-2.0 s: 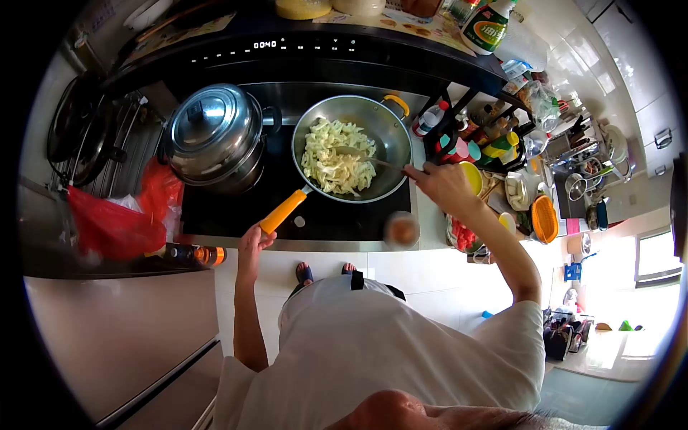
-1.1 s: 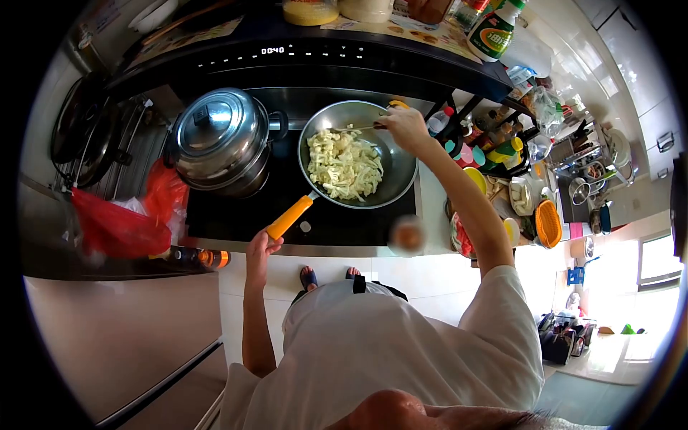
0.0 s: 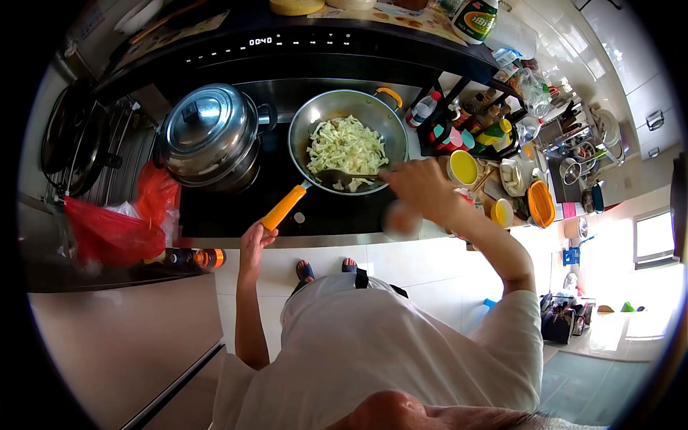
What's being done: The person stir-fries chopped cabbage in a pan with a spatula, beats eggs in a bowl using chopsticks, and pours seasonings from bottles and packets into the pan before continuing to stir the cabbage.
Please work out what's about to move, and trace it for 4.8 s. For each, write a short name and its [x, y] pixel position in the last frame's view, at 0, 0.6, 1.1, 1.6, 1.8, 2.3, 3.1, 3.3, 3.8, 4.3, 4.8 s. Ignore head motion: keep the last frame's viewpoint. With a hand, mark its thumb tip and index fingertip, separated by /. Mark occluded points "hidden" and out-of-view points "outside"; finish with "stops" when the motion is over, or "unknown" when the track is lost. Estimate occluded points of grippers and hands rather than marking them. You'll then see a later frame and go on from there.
metal spatula with dark red handle: [363, 176] [394, 167] [413, 140] [402, 134] [404, 120] [347, 118] [354, 111] [336, 131] [389, 144] [376, 166] [388, 156]
left hand: [258, 223]/[268, 218] [258, 224]/[268, 218] [259, 223]/[268, 218] [258, 224]/[268, 219] [258, 223]/[268, 218] [258, 224]/[268, 219] [258, 224]/[268, 218] [257, 223]/[268, 218] [258, 223]/[268, 218] [259, 224]/[268, 220] [311, 259]/[310, 244]
right hand: [400, 189]/[391, 179] [423, 177]/[413, 170] [444, 143]/[440, 138] [421, 138]/[425, 133] [425, 128]/[431, 126] [379, 116]/[372, 115] [378, 111]/[376, 104] [359, 120]/[356, 118] [436, 145]/[422, 141] [409, 183]/[397, 168] [419, 182]/[405, 162]

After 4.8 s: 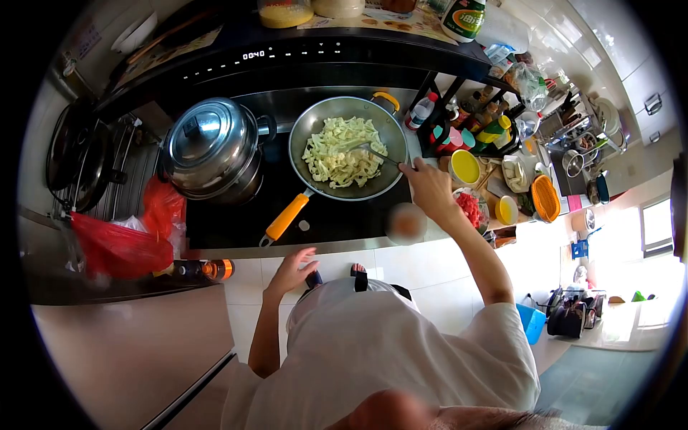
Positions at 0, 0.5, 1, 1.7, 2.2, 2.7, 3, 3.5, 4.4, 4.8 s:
metal spatula with dark red handle: [387, 160] [389, 161] [391, 198] [384, 179] [370, 185] stops
pair of wooden chopsticks: hidden [486, 179] [486, 179] [486, 179] [486, 179] [486, 179] [486, 179] [486, 179] [477, 175] [503, 164]
left hand: [316, 266]/[315, 251] [348, 402]/[372, 393] [357, 381]/[384, 383] [479, 366]/[491, 347] [465, 333]/[488, 325] [431, 289]/[445, 284] [471, 288]/[479, 281] [517, 254]/[521, 247] [478, 189]/[476, 181] [508, 177]/[506, 174]
right hand: [419, 184]/[403, 165] [411, 196]/[404, 173] [417, 235]/[410, 214] [404, 221]/[405, 195] [419, 241]/[420, 229] [425, 312]/[424, 307] [436, 304]/[435, 298] [493, 306]/[491, 302] [512, 289]/[509, 286] [523, 269]/[520, 266]

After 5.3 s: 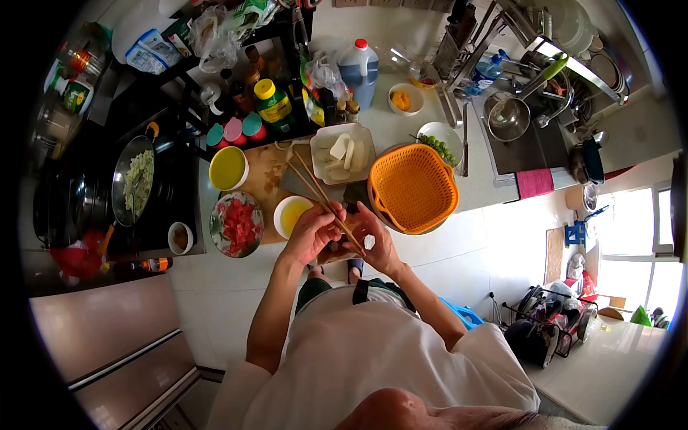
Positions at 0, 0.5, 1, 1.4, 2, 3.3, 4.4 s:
pair of wooden chopsticks: [326, 204] [344, 212] [384, 221] [374, 220] [367, 212] [318, 221] [319, 216]
left hand: [329, 213]/[337, 207] [346, 221]/[355, 216] [342, 263]/[347, 261] [321, 272]/[325, 271] [314, 266]/[319, 266] [298, 238]/[295, 229] [300, 238]/[297, 231]
right hand: [346, 245]/[359, 203] [349, 250]/[352, 211] [391, 228]/[389, 232] [385, 236]/[382, 235] [379, 227]/[376, 229] [332, 219]/[328, 216] [332, 217]/[328, 217]

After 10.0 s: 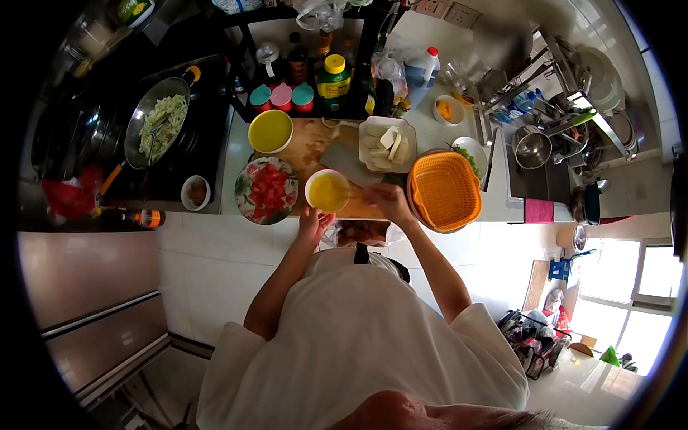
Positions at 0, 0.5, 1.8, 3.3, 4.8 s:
pair of wooden chopsticks: [359, 191] [349, 198] [345, 193] [354, 192] [336, 226]
left hand: [321, 206]/[320, 200] [312, 204]/[321, 202] [309, 203]/[313, 200] [321, 237]/[322, 229] [287, 259]/[291, 254]
right hand: [367, 193]/[364, 193] [360, 188]/[356, 190] [358, 186]/[353, 188] [359, 192]/[356, 189] [349, 253]/[346, 243]

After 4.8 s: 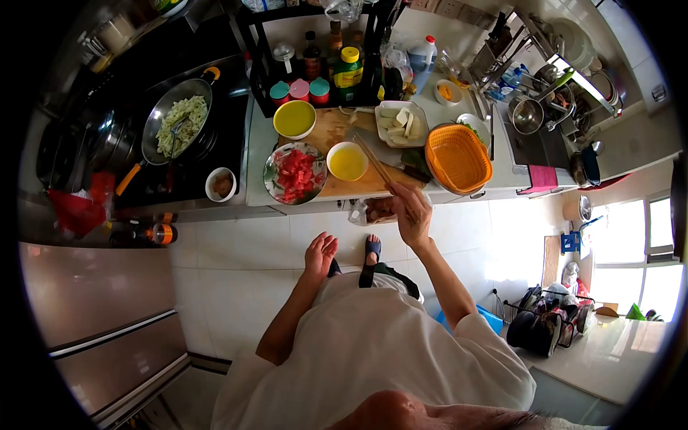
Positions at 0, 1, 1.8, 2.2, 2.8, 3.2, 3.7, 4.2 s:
pair of wooden chopsticks: [382, 172] [374, 190] [472, 140] [535, 165] hidden hidden hidden hidden
left hand: [321, 237]/[325, 232] [325, 241]/[330, 237] [384, 211]/[387, 208] [400, 196]/[401, 194] [402, 199]/[404, 196] [439, 200]/[454, 203] [327, 283]/[336, 275] [149, 329]/[138, 322]
right hand: [396, 197]/[393, 186] [387, 203]/[385, 194] [494, 167]/[489, 161] [542, 172]/[539, 170] [513, 183]/[509, 183] [463, 220]/[457, 229] [354, 225]/[348, 225] [219, 230]/[217, 233]

